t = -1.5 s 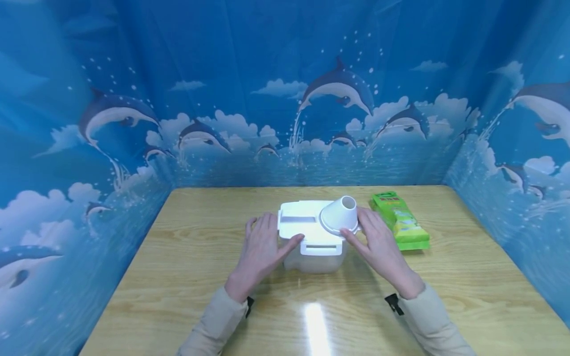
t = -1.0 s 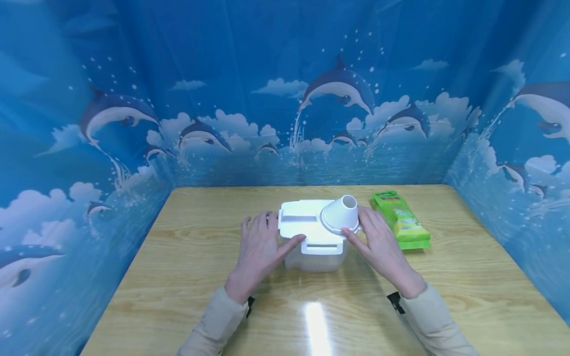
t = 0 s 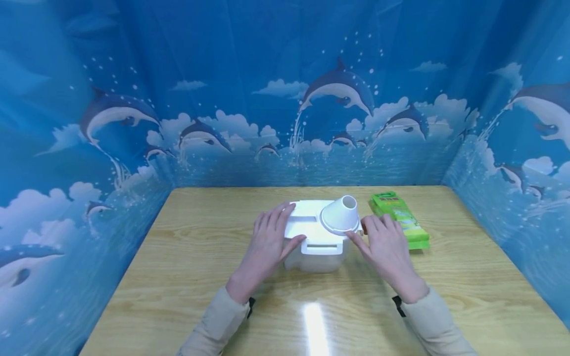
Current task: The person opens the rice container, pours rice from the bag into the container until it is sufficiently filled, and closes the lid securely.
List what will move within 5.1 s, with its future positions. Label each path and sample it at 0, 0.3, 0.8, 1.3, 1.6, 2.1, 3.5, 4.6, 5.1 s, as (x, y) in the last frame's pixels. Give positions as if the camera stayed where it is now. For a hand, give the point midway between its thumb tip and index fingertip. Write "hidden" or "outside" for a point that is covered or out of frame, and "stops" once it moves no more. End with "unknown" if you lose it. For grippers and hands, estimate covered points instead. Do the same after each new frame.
left hand: (299, 220) (299, 220) (299, 220) (290, 212) (288, 213) (288, 223) (289, 213) (292, 222) (294, 224)
right hand: (355, 233) (356, 234) (353, 232) (350, 227) (350, 225) (347, 209) (342, 220) (337, 213) (338, 213)

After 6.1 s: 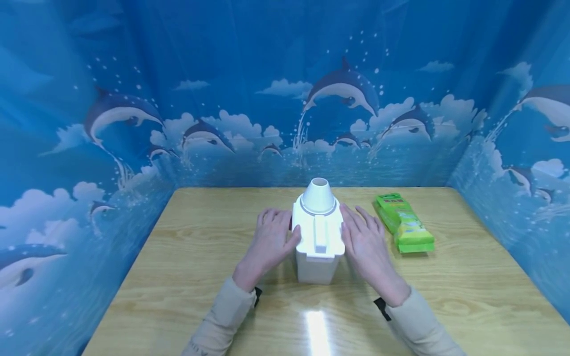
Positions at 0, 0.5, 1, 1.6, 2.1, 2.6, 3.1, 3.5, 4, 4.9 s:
white lidded rice container with spout: (318, 233) (318, 233) (318, 233) (318, 233) (319, 233) (318, 232) (318, 233) (319, 233) (318, 233) (317, 221)
left hand: (296, 227) (296, 227) (297, 226) (297, 225) (308, 219) (305, 221) (306, 221) (306, 220) (310, 237) (309, 227)
right hand: (342, 216) (342, 217) (341, 216) (344, 231) (343, 233) (343, 233) (345, 234) (342, 228) (335, 241) (332, 228)

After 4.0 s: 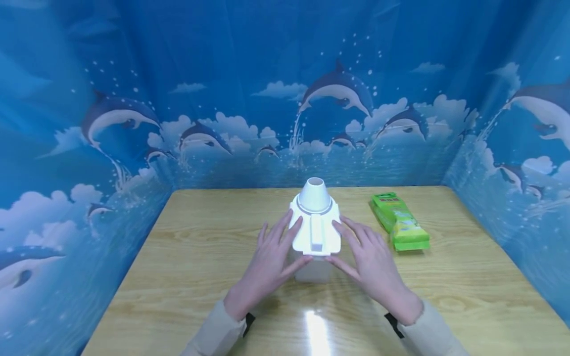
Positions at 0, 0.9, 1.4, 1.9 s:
white lidded rice container with spout: (314, 231) (314, 220) (314, 205) (314, 196)
left hand: (306, 236) (305, 225) (306, 209) (306, 198)
right hand: (330, 239) (328, 227) (329, 210) (329, 198)

